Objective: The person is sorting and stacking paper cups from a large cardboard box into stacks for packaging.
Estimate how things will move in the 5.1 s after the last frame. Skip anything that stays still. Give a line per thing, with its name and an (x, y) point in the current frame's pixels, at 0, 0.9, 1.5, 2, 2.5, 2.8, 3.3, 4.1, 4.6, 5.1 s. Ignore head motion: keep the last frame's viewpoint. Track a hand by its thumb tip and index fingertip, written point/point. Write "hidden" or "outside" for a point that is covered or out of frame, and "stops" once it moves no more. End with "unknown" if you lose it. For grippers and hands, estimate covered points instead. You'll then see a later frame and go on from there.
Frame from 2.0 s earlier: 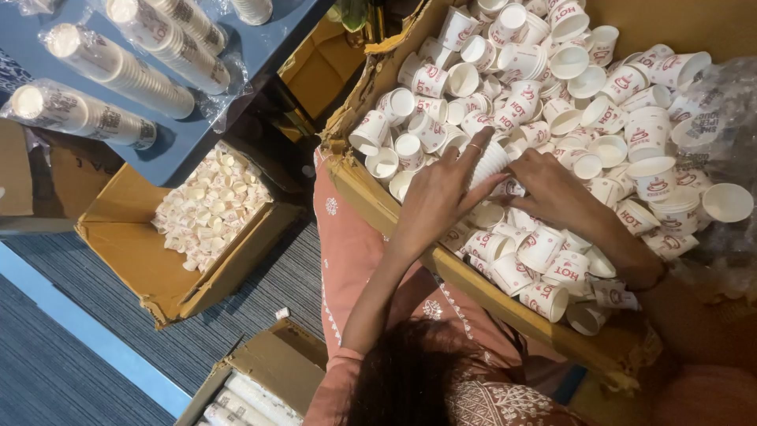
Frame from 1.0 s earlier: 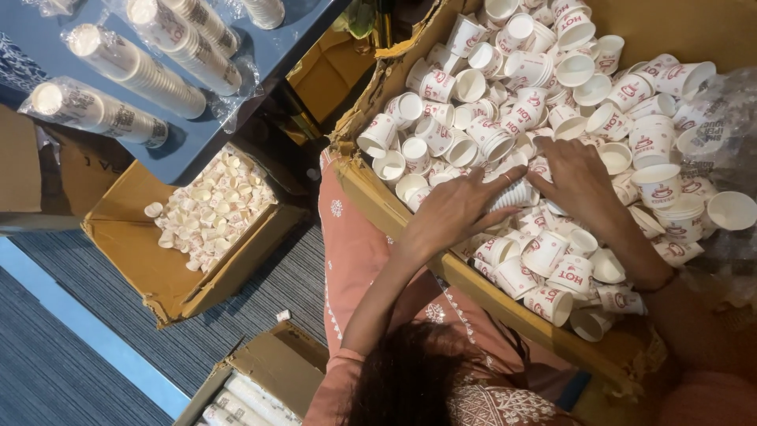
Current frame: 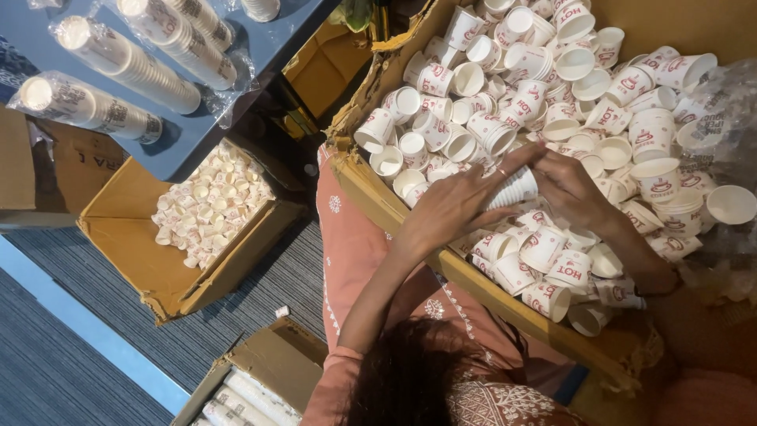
tall stack of white paper cups: (506, 192) (498, 175) (499, 172) (509, 176) (502, 176) (499, 176) (500, 184) (493, 177) (508, 179) (507, 169)
white paper cup with red print: hidden hidden hidden hidden hidden (554, 169) (520, 162) hidden hidden hidden
few nested white paper cups: hidden hidden hidden hidden hidden (610, 137) (610, 137) (602, 133) (599, 131) (530, 151)
left hand: (522, 219)/(529, 147) (507, 193)/(503, 134) (508, 194)/(496, 121) (511, 197)/(522, 142) (505, 194)/(510, 140) (506, 195)/(505, 135) (509, 207)/(486, 130) (508, 194)/(480, 122) (508, 207)/(516, 144) (508, 201)/(478, 128)
right hand: (528, 167)/(511, 159) (508, 212)/(518, 186) (534, 148)/(523, 137) (556, 151)/(536, 161) (513, 188)/(532, 159) (534, 180)/(539, 158) (522, 177)/(536, 141) (552, 146)/(556, 144) (577, 130)/(588, 116) (549, 160)/(525, 139)

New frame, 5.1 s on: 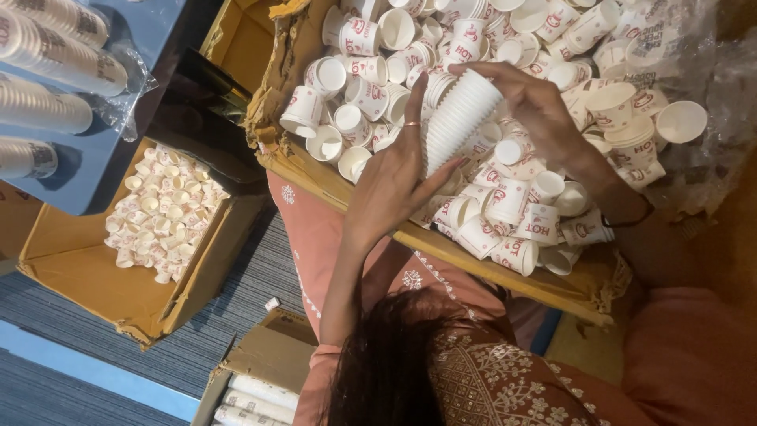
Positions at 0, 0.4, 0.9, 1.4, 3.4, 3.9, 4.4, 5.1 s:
tall stack of white paper cups: (453, 122) (430, 115) (473, 135) (465, 134) (741, 171) (518, 240) (481, 221) (475, 235)
clear plastic sleeve: hidden hidden hidden hidden hidden (414, 124) (434, 139) (365, 124)
left hand: (460, 157)/(410, 80) (412, 118)/(407, 73) (463, 192)/(439, 100) (451, 166)/(444, 103) (473, 19)/(456, 9) (391, 119)/(375, 113) (409, 176)/(411, 156) (428, 204)/(427, 196)
right hand: (496, 102)/(469, 81) (471, 162)/(468, 132) (513, 156)/(486, 75) (503, 156)/(487, 102) (750, 229)/(728, 179) (531, 278)/(537, 192) (479, 255)/(495, 176) (476, 269)/(486, 190)

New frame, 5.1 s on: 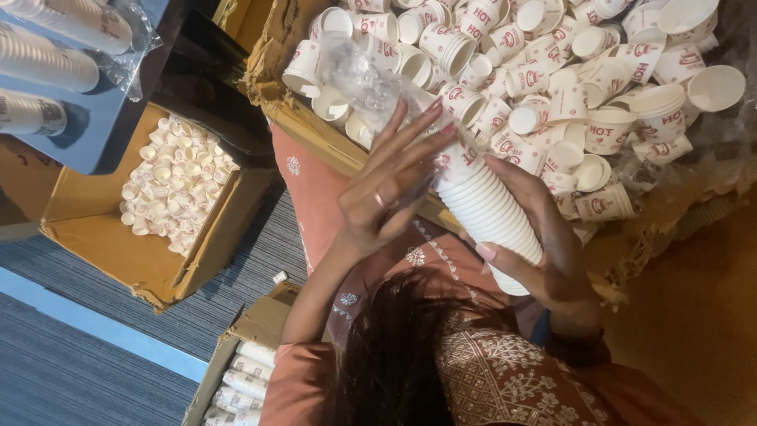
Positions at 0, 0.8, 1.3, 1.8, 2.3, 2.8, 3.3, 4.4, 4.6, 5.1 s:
tall stack of white paper cups: (485, 209) (458, 187) (425, 210) (432, 211) (452, 195) (441, 180) (394, 175) (389, 164) (396, 163) (431, 145)
clear plastic sleeve: (373, 85) (390, 91) (317, 124) (352, 106) (399, 85) (424, 98) (346, 134) (344, 108) (374, 118) (434, 161)
left hand: (437, 173)/(435, 164) (420, 166)/(410, 147) (386, 203)/(380, 197) (396, 202)/(391, 192) (420, 200)/(418, 186) (419, 201)/(418, 180) (389, 213)/(387, 204) (379, 202)/(373, 190) (387, 204)/(378, 191) (441, 282)/(459, 270)
right hand: (484, 245)/(498, 162) (445, 235)/(461, 188) (433, 284)/(446, 206) (442, 287)/(463, 180) (450, 266)/(480, 158) (450, 252)/(478, 190) (417, 216)/(454, 186) (410, 217)/(426, 172) (416, 209)/(438, 178) (448, 189)/(486, 168)

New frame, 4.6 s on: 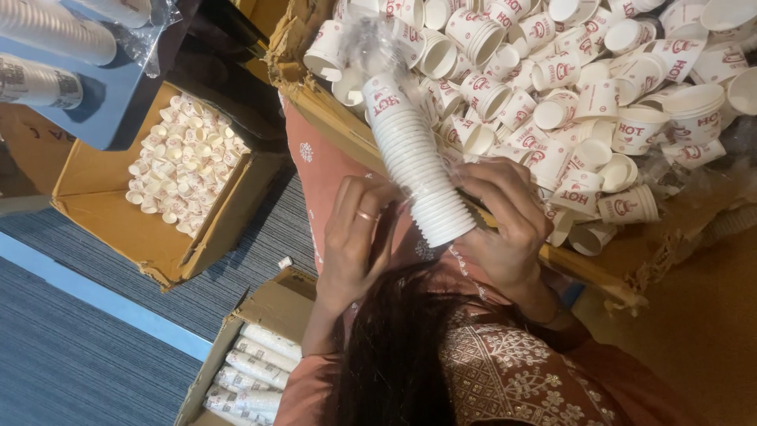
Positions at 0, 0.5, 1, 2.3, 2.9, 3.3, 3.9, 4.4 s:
tall stack of white paper cups: (416, 160) (454, 143) (449, 174) (33, 120) (8, 83) stops
clear plastic sleeve: (396, 112) (455, 160) (452, 189) (33, 120) (8, 83) stops
left hand: (401, 201)/(393, 187) (453, 282)/(472, 272) (442, 202)/(455, 170) (106, 114)/(51, 140) (295, 104)/(292, 90) (459, 122)/(470, 34) (448, 90)/(408, 34) (449, 98)/(402, 31)
right hand: (429, 207)/(453, 176) (463, 188)/(504, 168) (479, 255)/(487, 216) (693, 145)/(695, 144) (472, 118)/(485, 76) (481, 100)/(499, 55) (460, 87)/(483, 34) (493, 53)/(529, 4)

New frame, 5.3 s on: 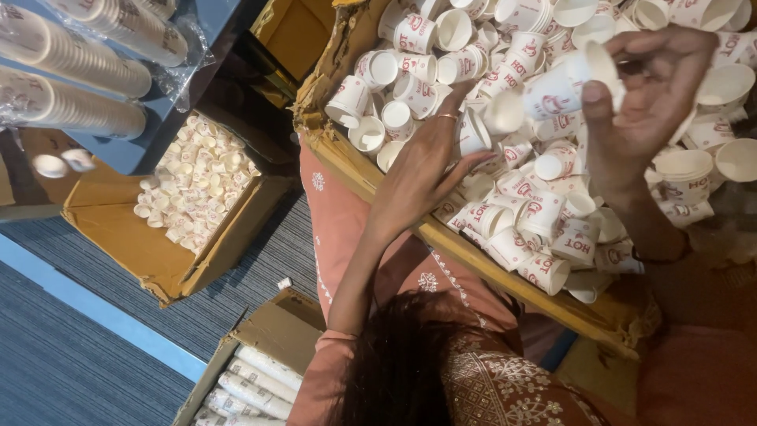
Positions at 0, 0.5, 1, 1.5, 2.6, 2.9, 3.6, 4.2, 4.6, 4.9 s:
short stack of white paper cups: (471, 134) (475, 142) (450, 133) (449, 128) (484, 176) (471, 132) (470, 139) (477, 151) stops
white paper cup with red print: (568, 85) (486, 134) hidden hidden hidden hidden hidden hidden hidden hidden
left hand: (492, 152)/(461, 77) (495, 162)/(486, 85) (479, 137)/(438, 77) (476, 139)/(449, 90) (505, 196)/(494, 108) (495, 145)/(473, 91) (491, 146)/(457, 93) (497, 166)/(459, 84) (498, 167)/(491, 104) (498, 169)/(491, 109)
right hand: (585, 77)/(652, 38) (499, 140)/(507, 98) (503, 107)/(504, 102) (478, 150)/(483, 116) (499, 138)/(465, 112) (593, 47)/(598, 38) (531, 118)/(555, 98) (507, 121)/(525, 60) (531, 87)/(538, 59) (516, 120)/(524, 116)

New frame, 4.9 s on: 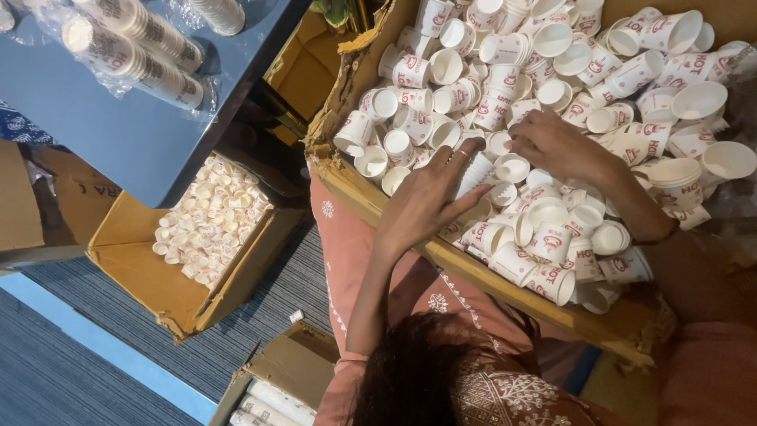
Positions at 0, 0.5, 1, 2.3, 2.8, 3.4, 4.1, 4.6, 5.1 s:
white paper cup with red print: hidden (545, 98) (508, 141) hidden hidden hidden hidden hidden hidden
white paper cup with red print: hidden hidden hidden hidden hidden hidden hidden (537, 155) (519, 152)
left hand: (489, 191)/(480, 138) (490, 186)/(461, 118) (494, 192)/(453, 107) (484, 184)/(472, 123) (489, 188)/(454, 116) (487, 189)/(471, 129) (491, 214)/(489, 141) (491, 189)/(471, 118) (484, 183)/(472, 118)
right hand: (508, 147)/(516, 143) (537, 113)/(542, 115) (528, 127)/(522, 123) (500, 178)/(481, 151) (512, 148)/(520, 114) (524, 182)/(519, 156) (511, 167)/(500, 162) (528, 125)/(538, 97) (521, 140)/(543, 88)

